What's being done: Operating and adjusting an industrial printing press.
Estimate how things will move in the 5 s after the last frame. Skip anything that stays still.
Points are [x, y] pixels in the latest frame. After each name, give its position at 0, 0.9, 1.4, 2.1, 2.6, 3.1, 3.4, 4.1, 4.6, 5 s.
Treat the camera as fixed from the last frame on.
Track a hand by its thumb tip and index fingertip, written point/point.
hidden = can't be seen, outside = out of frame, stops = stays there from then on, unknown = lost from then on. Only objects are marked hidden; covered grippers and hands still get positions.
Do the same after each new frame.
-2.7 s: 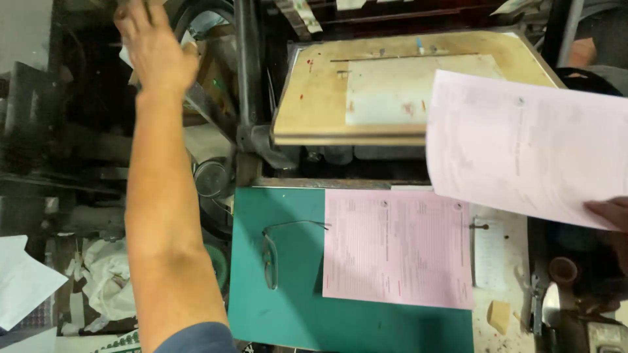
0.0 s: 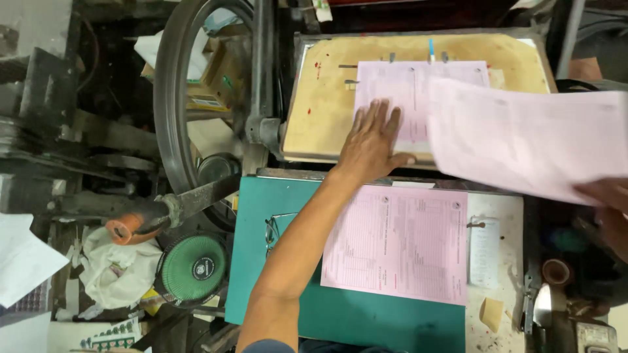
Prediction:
pink printed form sheet: [412, 103] [413, 230] [413, 230] [413, 230] [399, 215] [393, 205] stops
thin-framed eyeglasses: [271, 235] [271, 235] [271, 235] [271, 235] [271, 235] [271, 235] [271, 235] [283, 176] [280, 190] [283, 189]
left hand: [412, 159]/[394, 108] [351, 313]/[330, 262] unknown

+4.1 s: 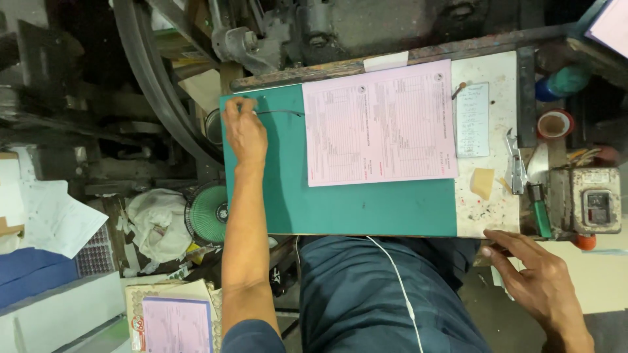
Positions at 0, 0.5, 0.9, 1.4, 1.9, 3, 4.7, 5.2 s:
thin-framed eyeglasses: [251, 114] [257, 130] [264, 129] [254, 132] [235, 81] stops
left hand: [251, 115]/[251, 103] [284, 102]/[235, 91] [278, 110]/[235, 86] [257, 145]/[220, 124] [323, 215]/[289, 188] [160, 47]/[134, 24] [57, 15]/[1, 16] unknown
right hand: [487, 251]/[491, 231] [490, 251]/[493, 229] [490, 254]/[494, 232] [529, 250]/[534, 228] [547, 256]/[552, 235] [472, 187]/[476, 171] unknown

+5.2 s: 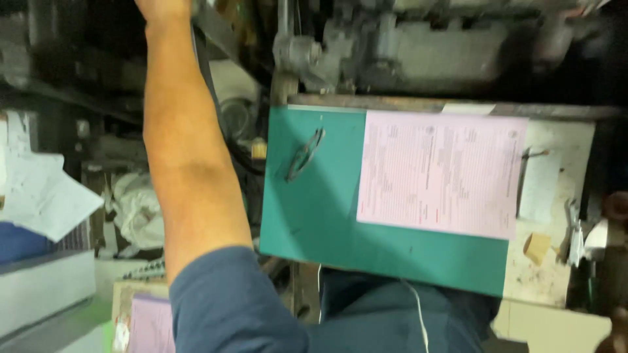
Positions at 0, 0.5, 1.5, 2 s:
pink printed form sheet: [465, 124] [465, 124] outside outside

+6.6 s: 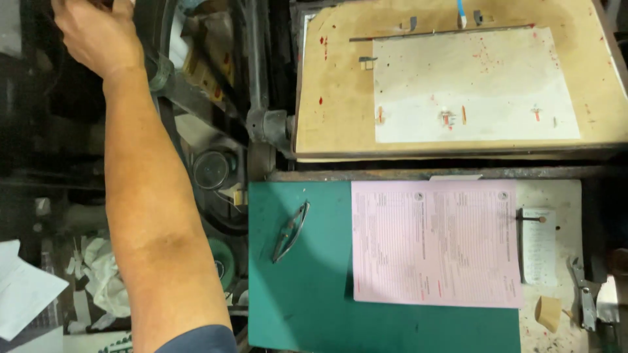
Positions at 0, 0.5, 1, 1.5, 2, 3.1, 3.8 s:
thin-framed eyeglasses: [290, 232] [290, 232] [290, 232] [290, 232] [290, 232] [350, 310] outside
press lever with orange handle: [132, 41] [140, 4] [227, 74] stops
small silver metal tool: [584, 292] [584, 292] [584, 292] [613, 306] outside outside hidden
left hand: outside [148, 8]/outside [199, 137]/[171, 103] [329, 325]/[323, 310] outside outside/[368, 318] outside

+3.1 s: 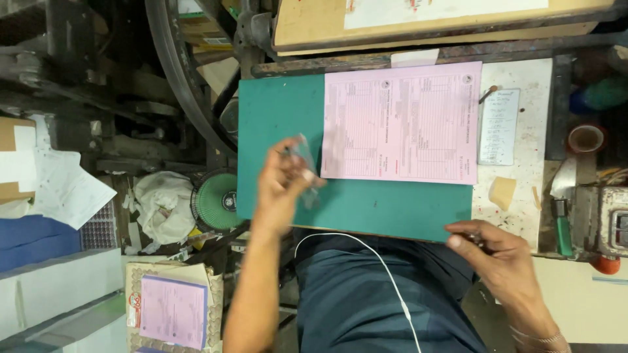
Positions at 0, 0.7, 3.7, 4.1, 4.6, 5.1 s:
thin-framed eyeglasses: [305, 170] [422, 265] hidden hidden hidden hidden
left hand: [313, 173]/[300, 145] [400, 256]/[404, 242] [260, 180]/[257, 173] [239, 88]/[233, 80] outside outside
right hand: [457, 239]/[455, 226] [453, 261]/[444, 256] unknown

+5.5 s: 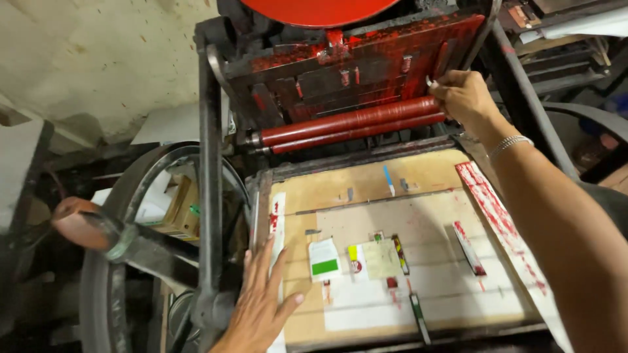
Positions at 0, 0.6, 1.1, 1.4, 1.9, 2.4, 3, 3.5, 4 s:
small silver metal tool: [432, 84] [421, 71] stops
right hand: [433, 87]/[433, 94] [423, 68]/[419, 70] stops

